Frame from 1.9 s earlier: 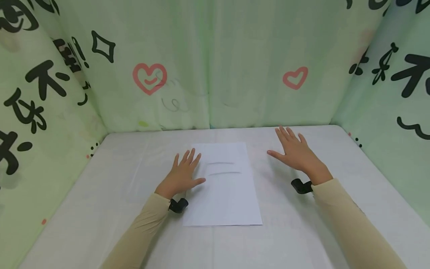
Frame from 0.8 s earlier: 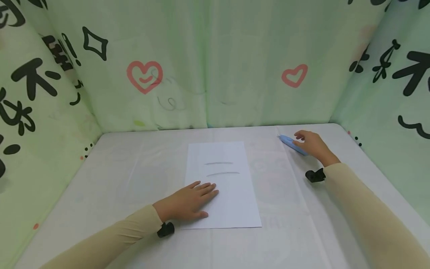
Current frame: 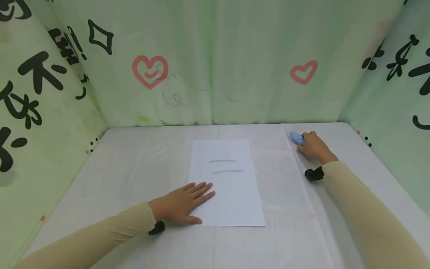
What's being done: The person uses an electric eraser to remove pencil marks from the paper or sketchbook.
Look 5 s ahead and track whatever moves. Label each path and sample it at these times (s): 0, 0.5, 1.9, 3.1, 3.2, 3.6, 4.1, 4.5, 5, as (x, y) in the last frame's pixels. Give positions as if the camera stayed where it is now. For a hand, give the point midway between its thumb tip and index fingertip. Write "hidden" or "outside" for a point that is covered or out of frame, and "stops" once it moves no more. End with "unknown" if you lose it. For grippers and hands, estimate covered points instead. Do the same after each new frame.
blue electric eraser: (299, 139) (280, 139) (258, 147) (253, 147) (252, 148) (247, 150) (244, 153) stops
right hand: (305, 141) (282, 141) (265, 149) (266, 150) (265, 150) (261, 151) (258, 154) stops

